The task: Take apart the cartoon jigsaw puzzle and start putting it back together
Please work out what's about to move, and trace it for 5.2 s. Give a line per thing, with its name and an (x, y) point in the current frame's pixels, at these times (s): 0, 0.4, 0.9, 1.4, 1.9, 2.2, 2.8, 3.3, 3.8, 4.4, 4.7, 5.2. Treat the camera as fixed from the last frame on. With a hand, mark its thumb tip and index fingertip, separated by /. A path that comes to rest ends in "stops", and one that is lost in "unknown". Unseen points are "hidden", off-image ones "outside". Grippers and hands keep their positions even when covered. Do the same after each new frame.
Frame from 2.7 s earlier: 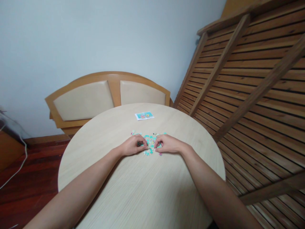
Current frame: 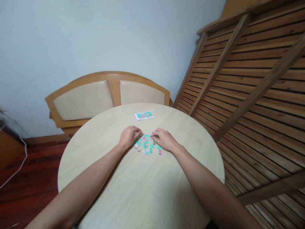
left hand: (141, 132)/(141, 133) (144, 135)/(144, 136) (144, 145)/(145, 144) (144, 149)/(145, 148) (134, 140)/(135, 140) (130, 142)/(132, 143) (138, 151)/(140, 149) (138, 148)/(139, 149) (136, 147)/(138, 146) (137, 145)/(137, 145) (140, 155)/(141, 154) (144, 154)/(145, 152)
right hand: (153, 138)/(151, 138) (150, 143)/(149, 143) (152, 144)/(150, 144) (152, 152)/(148, 148) (152, 155)/(149, 153) (154, 154)/(152, 153) (155, 154)/(153, 151) (157, 157)/(154, 152) (159, 155)/(157, 152) (161, 153)/(159, 152) (159, 156)/(157, 154) (159, 156)/(157, 153)

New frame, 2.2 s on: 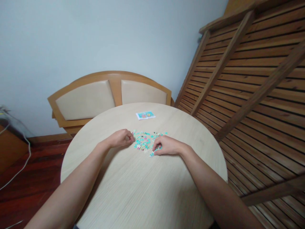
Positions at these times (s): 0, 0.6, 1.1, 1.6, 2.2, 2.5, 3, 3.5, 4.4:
left hand: (131, 142)/(133, 143) (139, 150)/(141, 149) (139, 148)/(140, 148) (137, 147)/(140, 145) (139, 144)/(139, 145) (141, 155)/(142, 153) (145, 153)/(146, 152) (149, 150)/(149, 153) (149, 151)/(149, 153)
right hand: (155, 154)/(153, 152) (156, 154)/(154, 151) (159, 156)/(155, 152) (160, 154)/(158, 152) (162, 153)/(160, 152) (161, 156)/(158, 154) (160, 156)/(158, 153) (160, 154)/(159, 153) (157, 158)/(158, 155)

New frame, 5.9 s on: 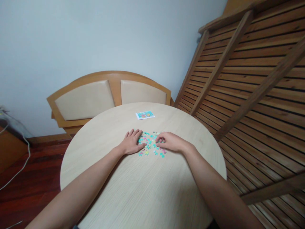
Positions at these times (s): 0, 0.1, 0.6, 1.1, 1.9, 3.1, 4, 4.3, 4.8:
right hand: (157, 146)/(156, 144) (155, 147)/(153, 143) (150, 150)/(145, 145) (149, 150)/(150, 135) (147, 146)/(151, 133) (146, 148)/(148, 134) (153, 142)/(155, 131) (151, 144)/(152, 132) (150, 151)/(148, 141)

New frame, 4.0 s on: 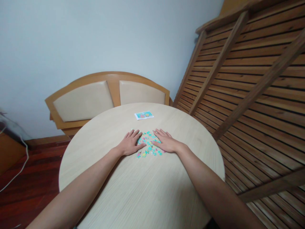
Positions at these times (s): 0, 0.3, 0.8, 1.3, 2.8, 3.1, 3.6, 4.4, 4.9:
pile of colorful jigsaw pieces: (149, 143) (149, 143) (149, 144) (149, 144) (153, 143) (153, 143) (149, 143) (146, 144) (145, 137)
left hand: (146, 145)/(142, 133) (149, 149)/(145, 133) (146, 144)/(143, 133) (145, 145)/(142, 133) (147, 148)/(144, 134) (147, 146)/(144, 134) (143, 139)/(143, 132) (143, 160)/(145, 135) (144, 145)/(144, 130)
right hand: (152, 142)/(153, 131) (150, 144)/(151, 132) (149, 151)/(146, 141) (153, 145)/(153, 145) (170, 138)/(170, 140) (163, 138)/(162, 130) (148, 151)/(148, 133) (148, 157)/(145, 134) (145, 146)/(145, 129)

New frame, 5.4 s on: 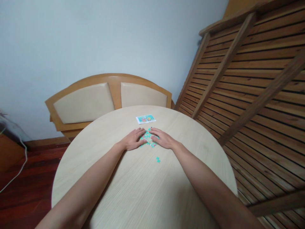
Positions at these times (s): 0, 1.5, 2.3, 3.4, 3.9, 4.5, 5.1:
left hand: (147, 141)/(147, 132) (146, 144)/(141, 134) (139, 146)/(138, 135) (132, 143)/(130, 132) (132, 138)/(128, 131) (132, 137)/(129, 133) (131, 141)/(130, 135)
right hand: (151, 137)/(148, 132) (159, 146)/(159, 135) (155, 147)/(159, 133) (153, 146)/(158, 134) (145, 154)/(144, 146) (159, 143)/(157, 135) (164, 140)/(166, 133)

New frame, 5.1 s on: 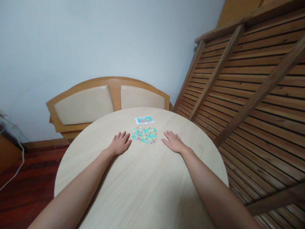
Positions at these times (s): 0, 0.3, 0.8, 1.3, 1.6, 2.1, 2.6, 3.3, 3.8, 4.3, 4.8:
left hand: (131, 140)/(130, 135) (131, 140)/(130, 135) (139, 142)/(141, 139) (140, 143)/(142, 143) (141, 142)/(141, 142) (142, 145)/(142, 144) (141, 144)/(141, 143) (145, 149)/(148, 146) (143, 146)/(146, 142) (148, 152)/(150, 148) (148, 151)/(153, 156)
right hand: (162, 139)/(164, 133) (162, 139)/(163, 133) (161, 137)/(159, 135) (155, 139)/(155, 141) (153, 141)/(152, 140) (150, 146)/(147, 142) (157, 143)/(155, 138) (151, 147)/(147, 141) (152, 147)/(149, 145) (156, 149)/(156, 149) (156, 148)/(154, 149)

